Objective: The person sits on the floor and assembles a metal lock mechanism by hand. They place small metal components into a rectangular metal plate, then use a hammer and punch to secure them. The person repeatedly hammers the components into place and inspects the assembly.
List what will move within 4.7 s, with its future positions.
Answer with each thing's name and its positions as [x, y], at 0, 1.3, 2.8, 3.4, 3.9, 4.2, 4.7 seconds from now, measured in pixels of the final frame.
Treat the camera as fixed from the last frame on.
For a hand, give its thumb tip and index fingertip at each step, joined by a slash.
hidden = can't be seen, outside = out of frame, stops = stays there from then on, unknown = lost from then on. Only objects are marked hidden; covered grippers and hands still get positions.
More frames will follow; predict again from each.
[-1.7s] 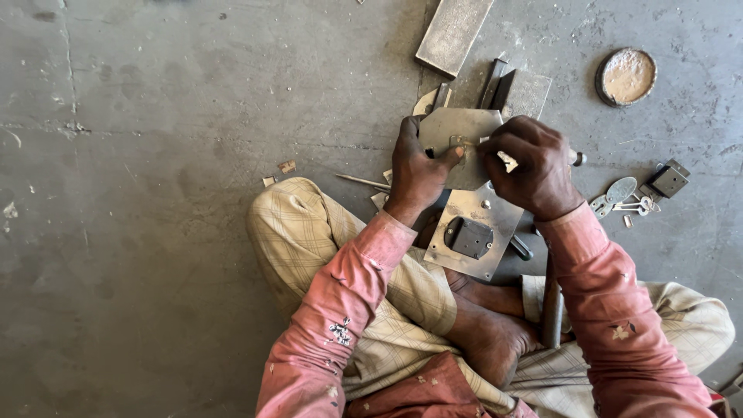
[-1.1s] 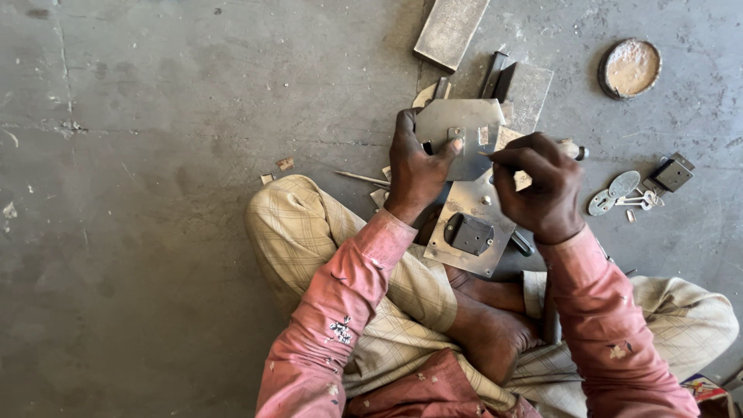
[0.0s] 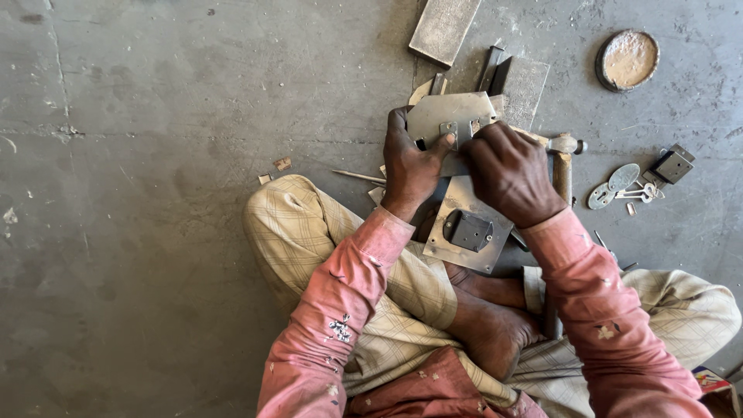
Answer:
octagonal metal plate with slots: [453, 130] [457, 128] [396, 97] [506, 200] [578, 214] [627, 204] [640, 200]
rectangular brass lock plate with black box: [474, 211] [474, 211] [474, 211] [474, 211] [473, 192] [356, 96] [260, 96]
small brass piece with holes: [447, 131] [450, 129] hidden [356, 114] stops
thin metal scribing nail: [462, 147] [468, 123] hidden hidden [647, 98] stops
left hand: [457, 132]/[425, 114] [456, 134]/[424, 111] [384, 124]/[397, 114] [463, 166]/[454, 158] [445, 176]/[435, 174] [337, 119]/[342, 115] [336, 129]/[342, 129]
right hand: [466, 154]/[473, 154] [482, 126]/[484, 124] [633, 151]/[632, 153] [631, 152]/[615, 149] [609, 204]/[600, 201] [638, 201]/[631, 199] [650, 196]/[639, 194]

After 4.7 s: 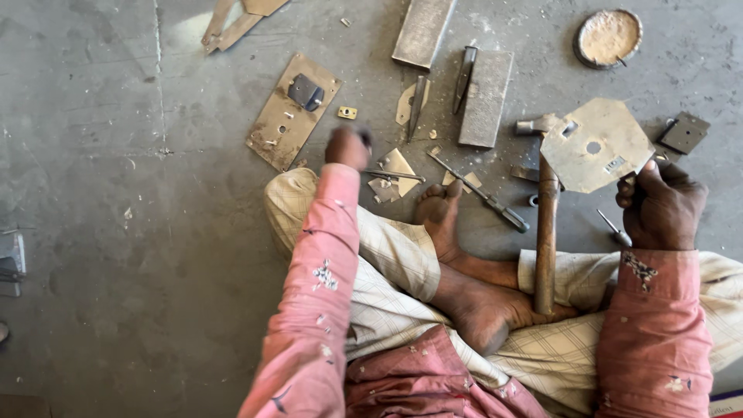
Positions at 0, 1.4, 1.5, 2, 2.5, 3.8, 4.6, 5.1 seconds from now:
octagonal metal plate with slots: [594, 146] [561, 146] [533, 142] [485, 125] [488, 121] [497, 131] stops
ball-peen hammer with wooden handle: [547, 215] [547, 215] [547, 215] [547, 215] [547, 215] [559, 206] outside [732, 255]
steel punch rod: hidden [456, 95] [419, 83] [422, 56] [476, 67] [505, 87] [518, 94] [522, 96]
left hand: [360, 137]/[364, 136] [467, 96]/[477, 98] [441, 78]/[451, 84] [453, 65]/[453, 63] [492, 91]/[499, 75] [499, 103]/[512, 87] [509, 109]/[517, 97] [509, 105]/[518, 95]
right hand: [649, 159]/[638, 159] [606, 157]/[597, 158] [575, 152]/[567, 154] [528, 133]/[523, 136] [528, 129]/[522, 135] [549, 212]/[558, 193] [653, 232]/[679, 231] [609, 228]/[632, 208]

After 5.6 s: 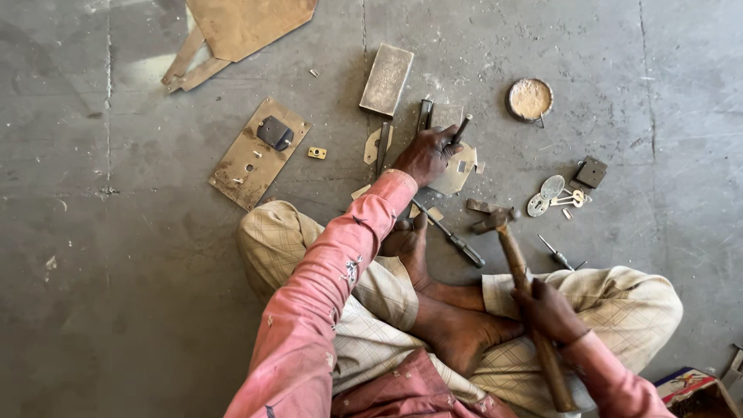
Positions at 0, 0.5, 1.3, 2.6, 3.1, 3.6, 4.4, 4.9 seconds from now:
ball-peen hammer with wooden handle: [528, 296] [472, 228] [472, 228] [472, 228] [554, 279] [568, 240] [519, 318] [516, 310]
steel punch rod: [460, 131] [446, 123] [405, 110] [454, 137] [458, 152] [450, 159] [457, 155] [481, 141]
left hand: [460, 145]/[457, 134] [455, 140]/[457, 140] [424, 119]/[424, 117] [455, 148]/[455, 137] [454, 155]/[462, 143] [452, 155]/[455, 149] [454, 160]/[464, 142] [448, 197]/[463, 148]
right hand: [514, 286]/[523, 295] [458, 169]/[459, 179] [465, 160]/[464, 163] [489, 231]/[521, 203] [544, 285]/[544, 279] [579, 268]/[584, 269] [512, 300]/[527, 313] [490, 128]/[486, 131]

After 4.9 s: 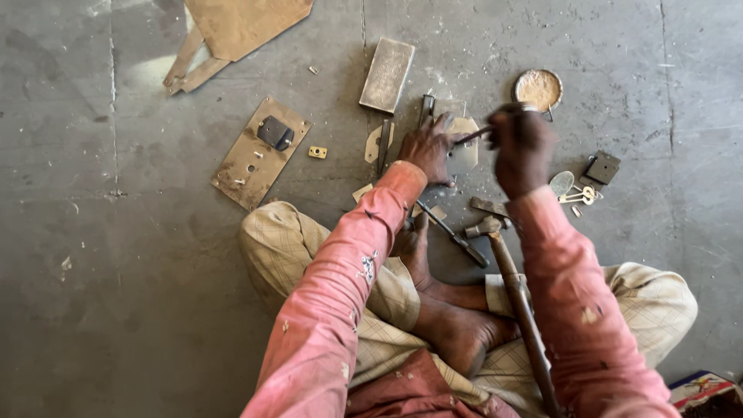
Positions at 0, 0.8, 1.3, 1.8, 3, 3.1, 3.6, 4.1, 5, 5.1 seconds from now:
octagonal metal plate with slots: [457, 144] [407, 170] [406, 173] [418, 179] [414, 177] [412, 181] [415, 183] [409, 181] [411, 188] [424, 192]
steel punch rod: [488, 129] [475, 163] [417, 146] [440, 183] [393, 136] [395, 139] [390, 137] [356, 171] [398, 165] [430, 130]
left hand: [452, 186]/[469, 137] [357, 141]/[398, 128] [357, 145]/[398, 134] [383, 160]/[412, 151] [373, 161]/[401, 147] [373, 157]/[399, 146] [371, 157]/[398, 150] [378, 155]/[400, 147] [385, 161]/[405, 154] [391, 164]/[411, 158]
right hand: [497, 115]/[493, 119] [523, 185]/[514, 176] [467, 161]/[464, 160] [475, 143]/[466, 154] [448, 149]/[443, 155] [449, 147]/[443, 153] [431, 146]/[432, 154] [390, 199]/[388, 188] [433, 160]/[432, 170] [453, 139]/[447, 152]

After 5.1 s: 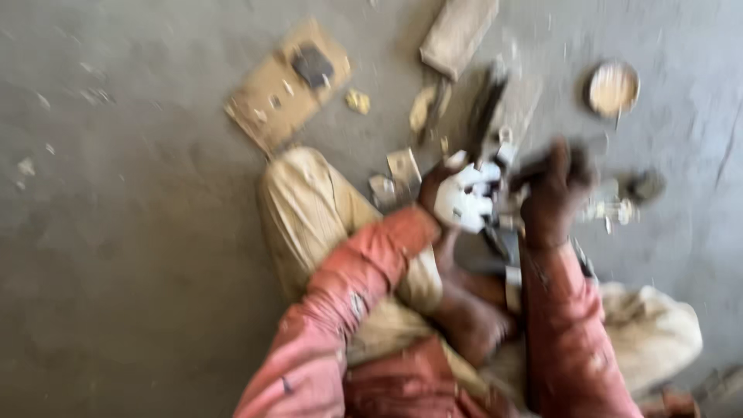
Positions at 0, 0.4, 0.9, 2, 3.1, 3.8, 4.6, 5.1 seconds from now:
octagonal metal plate with slots: [467, 195] [473, 198] [474, 191] [511, 130] [517, 130] [541, 141] [522, 149] [516, 151]
ball-peen hammer with wooden handle: [560, 346] [560, 346] [560, 346] [570, 333] [642, 211] [646, 250] outside [564, 219]
steel punch rod: [546, 166] [546, 168] [548, 171] [564, 219] stops
left hand: [452, 166]/[473, 162] [461, 171]/[483, 170] [470, 176]/[483, 163] [490, 131]/[486, 128] [495, 130]/[483, 124] [493, 129]/[511, 129] [500, 147]/[499, 116] [500, 144]/[497, 116]
right hand: [536, 159]/[521, 169] [531, 177]/[511, 183] [591, 164]/[572, 167] [534, 317]/[538, 301] [575, 246]/[583, 250] [582, 276]/[580, 270] [676, 302]/[660, 289] [542, 242]/[560, 238]

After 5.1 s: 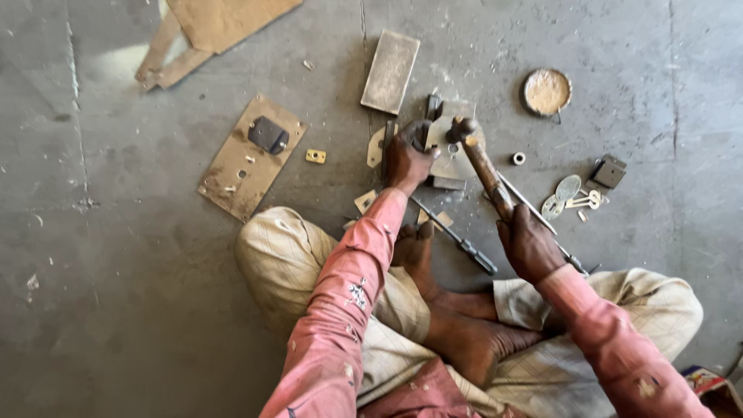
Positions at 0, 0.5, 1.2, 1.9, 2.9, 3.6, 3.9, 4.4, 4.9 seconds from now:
octagonal metal plate with slots: [453, 147] [450, 140] [453, 138] [455, 143] [454, 195] [512, 239] [510, 235] [525, 240] [480, 268]
ball-peen hammer with wooden handle: [497, 195] [548, 181] [508, 189] [531, 277] [531, 345] stops
small brass piece with holes: [316, 156] [316, 156] [316, 156] [316, 156] [397, 205] [534, 255] [519, 250] [528, 250] [479, 269]
left hand: [440, 145]/[431, 122] [437, 141]/[427, 118] [438, 142]/[430, 121] [411, 132]/[396, 105] [374, 200]/[385, 190] [475, 252]/[512, 232] [497, 234]/[511, 232] [507, 234]/[522, 213] [476, 265]/[477, 243]
right hand: [500, 223]/[516, 216] [528, 224]/[537, 219] [508, 215]/[525, 210] [520, 288]/[520, 297] [481, 204]/[479, 204] [517, 237]/[517, 238] [517, 236]/[517, 237] [533, 243]/[530, 242] [620, 305]/[628, 293]

